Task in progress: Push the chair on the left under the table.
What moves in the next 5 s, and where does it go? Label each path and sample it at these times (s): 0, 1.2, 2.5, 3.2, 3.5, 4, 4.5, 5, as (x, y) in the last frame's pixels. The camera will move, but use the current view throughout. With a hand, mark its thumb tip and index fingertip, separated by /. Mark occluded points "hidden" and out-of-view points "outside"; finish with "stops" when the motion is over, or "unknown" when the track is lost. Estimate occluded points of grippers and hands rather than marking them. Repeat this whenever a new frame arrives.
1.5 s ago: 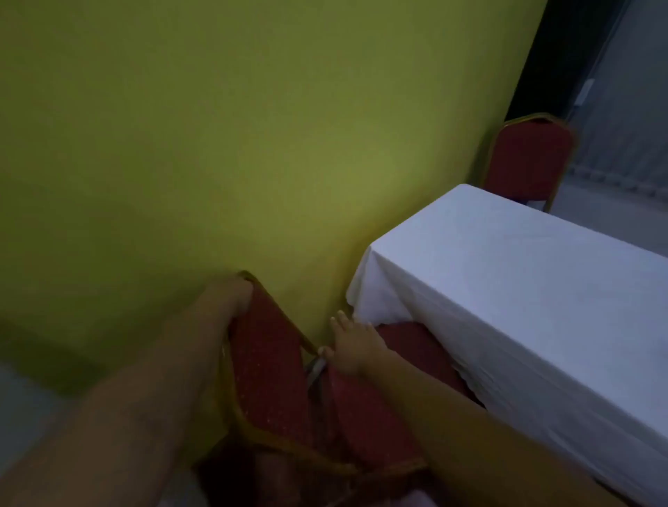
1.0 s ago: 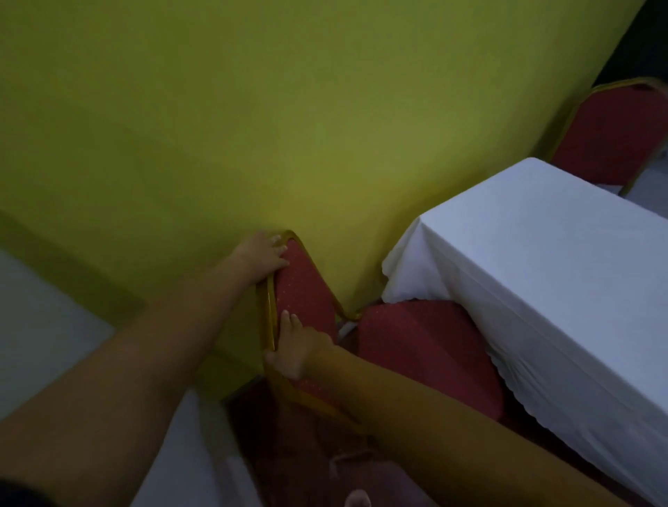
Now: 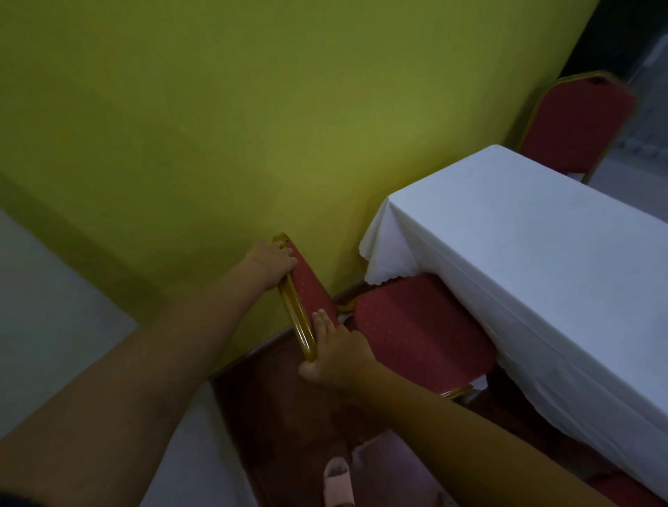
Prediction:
red padded chair with gold frame: (371, 329) (451, 395) (450, 310) (442, 304) (449, 311) (581, 447) stops
left hand: (281, 270)/(294, 261) (390, 381)/(373, 353) (423, 318)/(399, 289) (420, 312)/(400, 283) (450, 314)/(429, 292) (566, 381)/(563, 347) outside outside
right hand: (298, 363)/(315, 307) (421, 421)/(424, 392) (443, 331)/(447, 322) (440, 325)/(446, 316) (449, 336)/(462, 334) (615, 456)/(621, 437) outside outside

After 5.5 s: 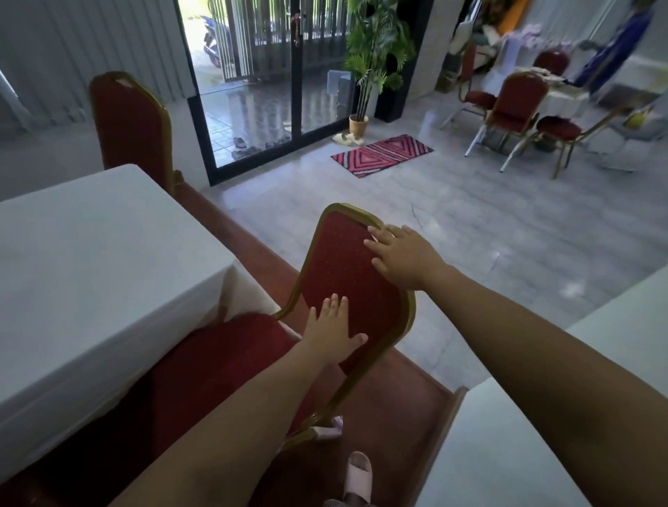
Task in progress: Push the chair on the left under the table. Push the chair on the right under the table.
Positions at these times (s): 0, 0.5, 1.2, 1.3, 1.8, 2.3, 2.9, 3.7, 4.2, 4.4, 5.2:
red padded chair with gold frame: (292, 340) (292, 340) (282, 363) (275, 368) (244, 386) (219, 404) (195, 422) (144, 426) (107, 429) (110, 426) (123, 425)
left hand: (367, 332)/(342, 294) (426, 284)/(374, 250) (405, 339)/(363, 281) (394, 357)/(356, 294) (322, 453)/(305, 363) outside/(211, 428) outside/(187, 450) (87, 506)/(64, 468) (44, 501)/(8, 466) (54, 491)/(19, 462) (112, 342)/(66, 328)
right hand: (371, 258)/(364, 237) (369, 221)/(358, 213) (357, 239)/(340, 245) (352, 247)/(335, 253) (324, 304)/(304, 299) (263, 368)/(240, 382) (250, 382)/(232, 398) (173, 396)/(166, 413) (134, 391)/(139, 412) (139, 386)/(140, 404) (226, 321)/(228, 306)

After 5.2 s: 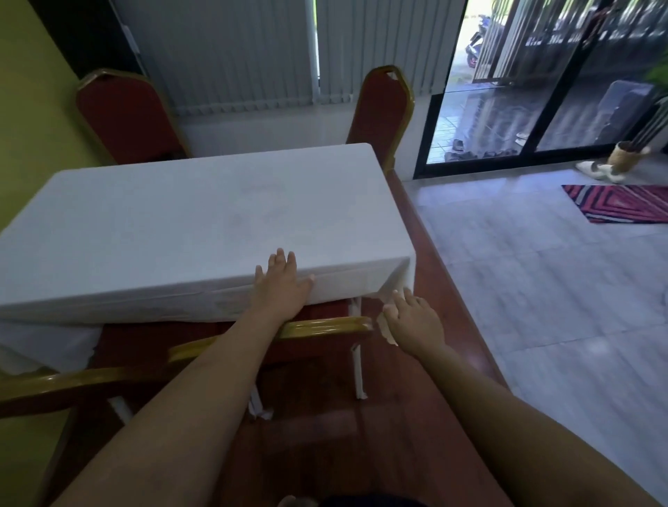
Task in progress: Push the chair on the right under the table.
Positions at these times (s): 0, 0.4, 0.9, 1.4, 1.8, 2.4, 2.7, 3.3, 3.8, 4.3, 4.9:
left hand: (309, 275)/(290, 250) (419, 269)/(406, 247) (439, 210)/(425, 199) (471, 161)/(458, 155) (469, 127)/(455, 121) (427, 78)/(416, 72) (398, 74)/(387, 70) (342, 84)/(328, 85) (306, 93)/(295, 98) (274, 91)/(264, 97) (205, 94)/(193, 100)
right hand: (388, 305)/(393, 293) (456, 283)/(461, 274) (477, 215)/(478, 215) (504, 166)/(503, 167) (496, 129)/(494, 130) (450, 82)/(448, 82) (419, 75)/(416, 77) (353, 70)/(350, 76) (308, 78)/(303, 84) (266, 76)/(258, 82) (194, 75)/(185, 79)

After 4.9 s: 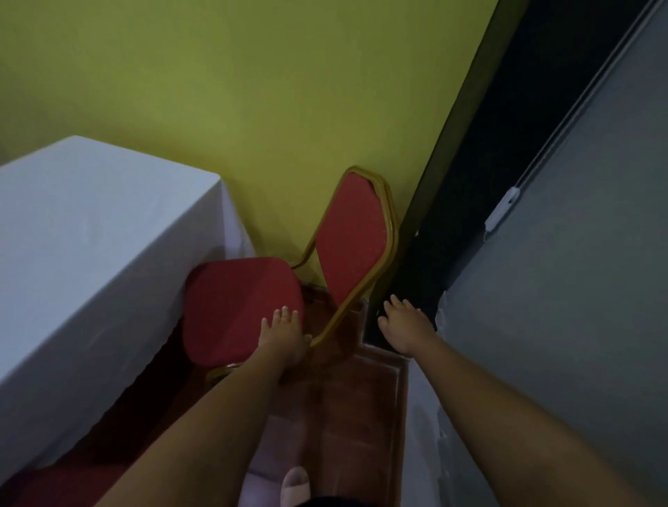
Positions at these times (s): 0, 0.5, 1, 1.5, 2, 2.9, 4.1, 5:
red padded chair with gold frame: (297, 287) (297, 287) (296, 296) (297, 296) (287, 301) (250, 324) (237, 321) (211, 301)
left hand: (309, 331)/(294, 306) (356, 268)/(336, 251) (405, 235)/(372, 216) (407, 240)/(374, 222) (387, 282)/(359, 255) (303, 354)/(282, 332) (300, 296)/(262, 307) (250, 267)/(218, 285)
right hand: (381, 316)/(385, 300) (386, 208)/(386, 193) (371, 176)/(368, 164) (378, 180)/(370, 171) (373, 208)/(365, 197) (327, 259)/(314, 259) (302, 240)/(308, 258) (257, 219)/(262, 238)

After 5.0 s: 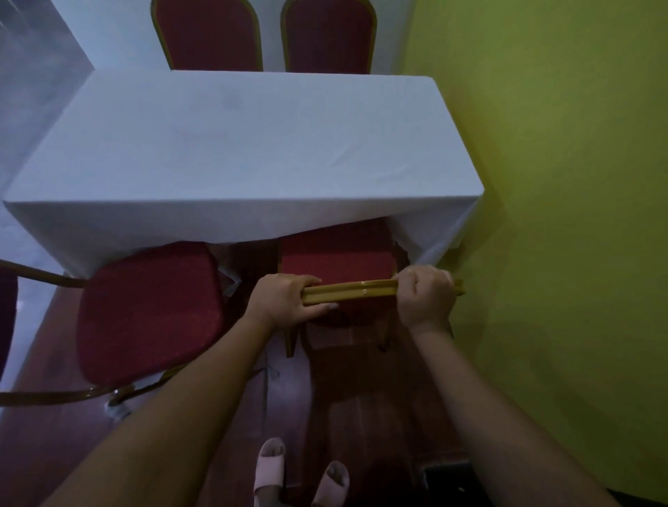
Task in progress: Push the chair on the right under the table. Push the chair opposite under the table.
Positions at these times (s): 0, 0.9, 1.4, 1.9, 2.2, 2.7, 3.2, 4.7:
red padded chair with gold frame: (350, 277) (357, 269) (260, 281) stops
red padded chair with gold frame: (115, 319) (115, 319) (115, 319) (115, 319) (115, 319) (115, 319) (107, 327) (150, 307)
left hand: (338, 302)/(318, 281) (344, 287)/(319, 261) (272, 334)/(261, 290) (58, 353)/(48, 310) outside outside outside outside
right hand: (413, 269)/(400, 290) (431, 252)/(417, 261) (389, 272)/(412, 249) (189, 294)/(214, 267) (46, 323)/(78, 290) outside outside outside

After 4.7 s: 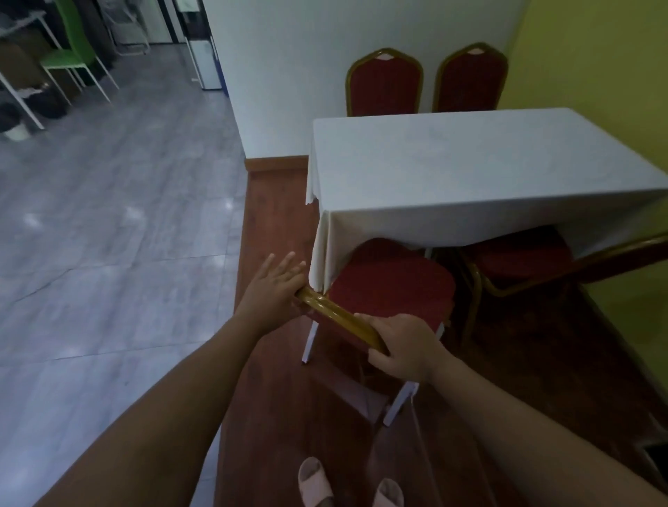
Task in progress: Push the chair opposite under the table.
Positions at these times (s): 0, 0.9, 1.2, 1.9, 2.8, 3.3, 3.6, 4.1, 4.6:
red padded chair with gold frame: (365, 308) (399, 317) (404, 314) (425, 304) (452, 266) (462, 263) (462, 262) (454, 250) (443, 253)
left hand: (309, 312)/(298, 294) (399, 352)/(369, 332) (405, 337)/(380, 316) (461, 309)/(426, 303) (489, 264)/(456, 262) (506, 266)/(473, 260) (501, 265)/(472, 261) (477, 257)/(480, 256) (469, 221)/(469, 209)
right hand: (367, 347)/(356, 311) (447, 353)/(459, 351) (453, 322)/(459, 341) (520, 286)/(513, 310) (537, 238)/(535, 260) (553, 237)/(545, 260) (555, 241)/(535, 254) (550, 242)/(556, 236) (542, 237)/(565, 235)

